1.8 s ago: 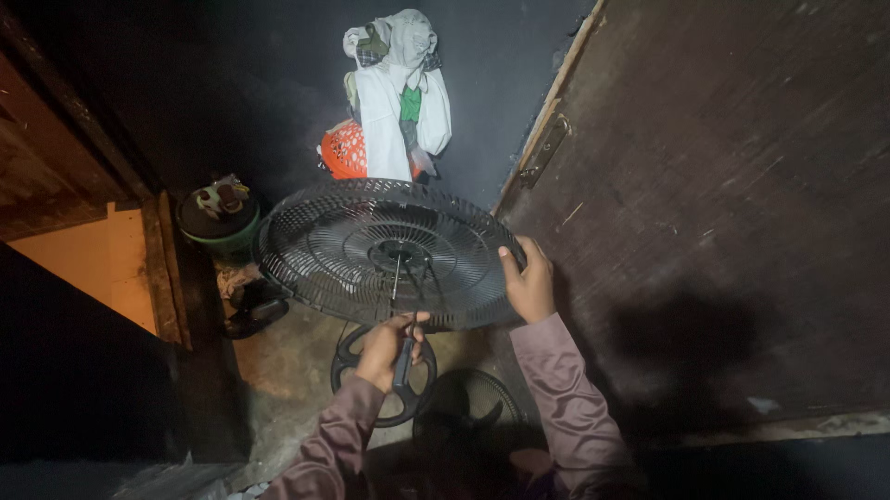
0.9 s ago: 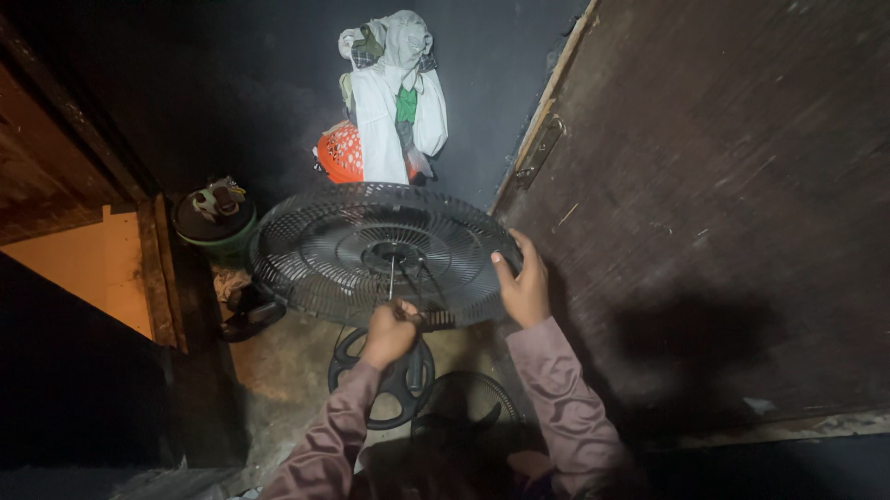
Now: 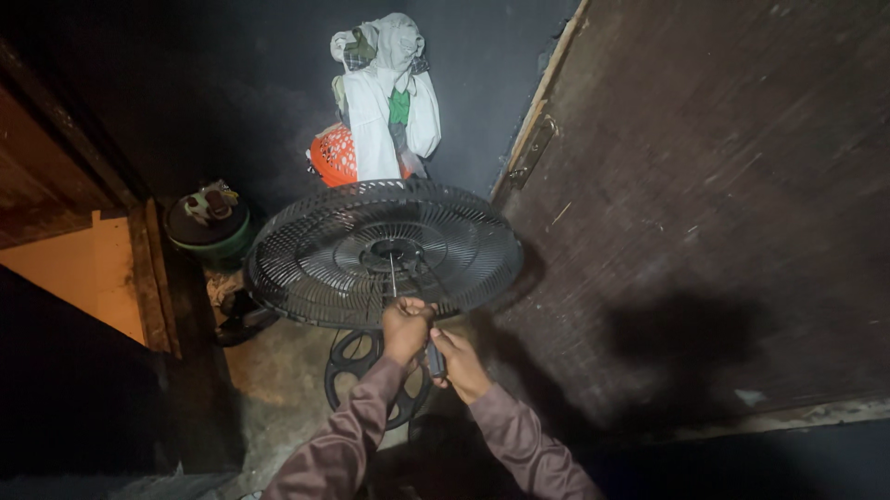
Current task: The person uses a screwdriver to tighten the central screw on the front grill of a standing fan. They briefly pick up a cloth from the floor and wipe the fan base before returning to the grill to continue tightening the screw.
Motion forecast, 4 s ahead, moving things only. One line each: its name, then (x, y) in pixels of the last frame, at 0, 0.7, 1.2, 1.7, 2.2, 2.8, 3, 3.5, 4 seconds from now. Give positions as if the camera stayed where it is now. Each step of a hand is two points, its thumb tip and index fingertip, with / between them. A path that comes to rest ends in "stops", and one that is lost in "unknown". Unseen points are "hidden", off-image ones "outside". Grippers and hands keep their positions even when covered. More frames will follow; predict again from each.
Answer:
dark-handled screwdriver: (432, 350) (436, 347) (439, 339) (435, 346) (427, 376) (397, 421) (388, 425) (380, 423) (369, 422)
left hand: (433, 306)/(424, 306) (442, 303)/(421, 296) (435, 299)/(436, 305) (431, 302)/(429, 310) (427, 367)/(431, 373) (390, 468)/(397, 461) (381, 458)/(386, 452) (373, 444)/(371, 436) (364, 439)/(364, 427)
right hand: (437, 331)/(427, 348) (442, 335)/(432, 343) (446, 331)/(434, 339) (437, 339)/(431, 341) (422, 389)/(420, 378) (401, 422)/(398, 420) (389, 413)/(388, 422) (390, 399)/(388, 409) (381, 391)/(379, 403)

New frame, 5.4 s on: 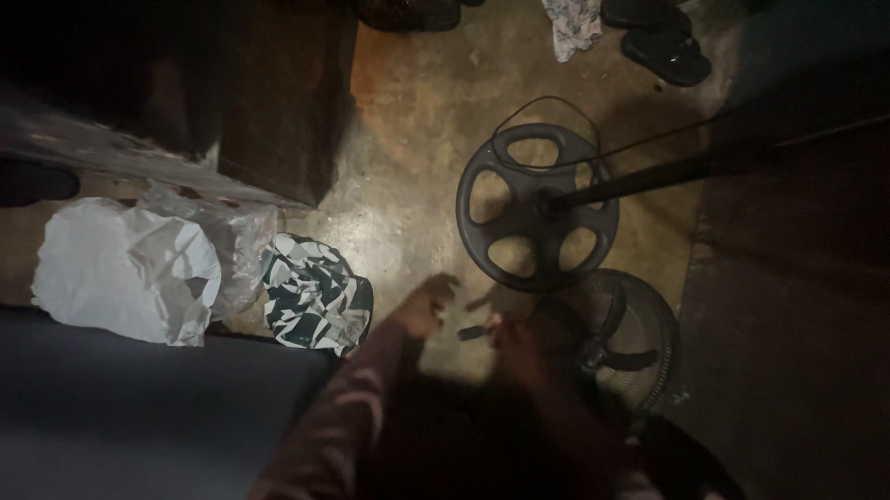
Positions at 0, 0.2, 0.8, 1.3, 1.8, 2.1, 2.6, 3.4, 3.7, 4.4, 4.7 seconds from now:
dark-handled screwdriver: (487, 329) (505, 327) (528, 329) (510, 314) (478, 325) (492, 341) (502, 330) (483, 333) (465, 342) hidden hidden
black-and-white patterned cloth: (316, 294) (316, 294) (316, 294) (316, 294) (316, 294) (316, 294) (268, 363) (309, 284) (340, 342) (571, 399) (551, 391)
left hand: (439, 318)/(457, 300) (399, 273)/(396, 271) (346, 211)/(343, 211) (408, 246)/(416, 251) (448, 314)/(454, 303) (373, 357)/(382, 330) (286, 406)/(305, 381) (309, 241)/(309, 226) (376, 311)/(378, 301) (354, 348)/(351, 344) (352, 338)/(351, 341)
right hand: (493, 337)/(498, 331) (518, 320)/(518, 332) (538, 321)/(529, 343) (508, 312)/(504, 308) (465, 320)/(456, 324) (471, 339)/(471, 345) (486, 329)/(486, 339) (468, 335)/(470, 341) (456, 338)/(443, 339) (614, 401)/(629, 410) (570, 366)/(574, 366)

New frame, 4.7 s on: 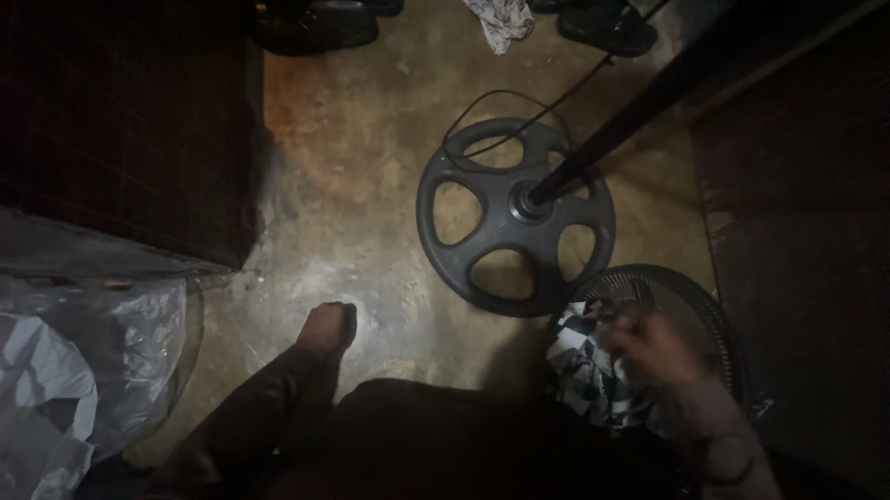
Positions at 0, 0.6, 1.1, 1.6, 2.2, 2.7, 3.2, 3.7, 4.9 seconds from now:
dark-handled screwdriver: hidden (561, 228) (583, 248) (854, 341) outside hidden hidden hidden hidden
black-and-white patterned cloth: (605, 364) (834, 317) stops
left hand: (348, 322)/(346, 325) (423, 234)/(411, 237) (494, 195)/(501, 188) (595, 324)/(590, 329) outside unknown
right hand: (612, 333)/(614, 334) (540, 231)/(544, 241) (545, 252)/(553, 264) (805, 361)/(803, 353) outside unknown

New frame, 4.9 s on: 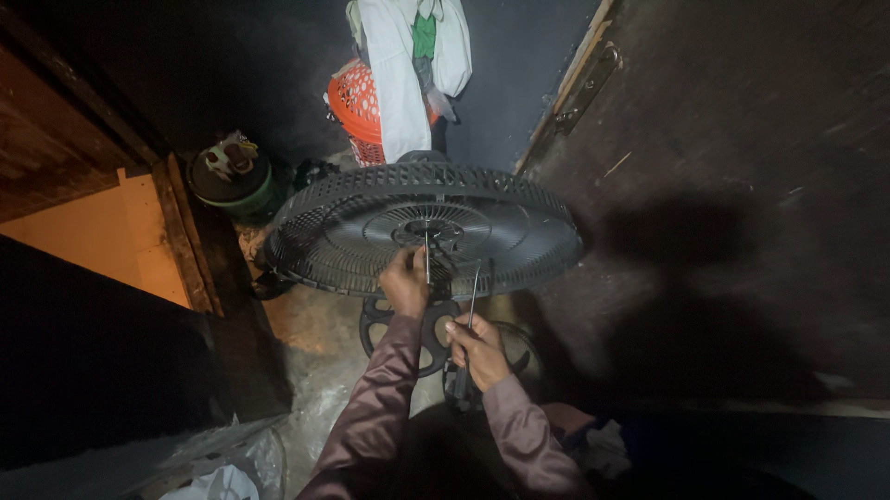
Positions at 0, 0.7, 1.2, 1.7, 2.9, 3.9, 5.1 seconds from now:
dark-handled screwdriver: (469, 331) (441, 331) (443, 338) (460, 343) (381, 362) (397, 346) (392, 343)
left hand: (420, 247)/(417, 246) (410, 249)/(410, 249) (413, 254)/(413, 253) (418, 267)/(415, 264) (378, 373)/(380, 374) (396, 340)/(404, 340) (392, 337)/(402, 339)
right hand: (450, 324)/(454, 324) (422, 322)/(427, 322) (423, 328)/(428, 330) (441, 336)/(444, 334) (462, 296)/(449, 293) (426, 282)/(430, 292) (423, 286)/(425, 295)

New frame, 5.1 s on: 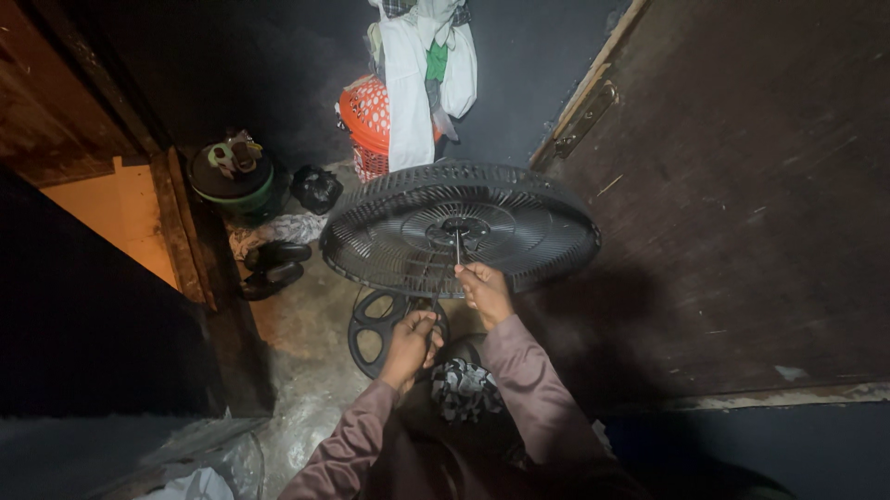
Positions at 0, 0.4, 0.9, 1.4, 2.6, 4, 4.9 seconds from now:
right hand: (458, 269)/(460, 278) (460, 269)/(461, 279) (458, 270)/(459, 279) (458, 270)/(459, 280) (456, 269)/(459, 277) (463, 249)/(462, 256) (465, 241)/(462, 248)

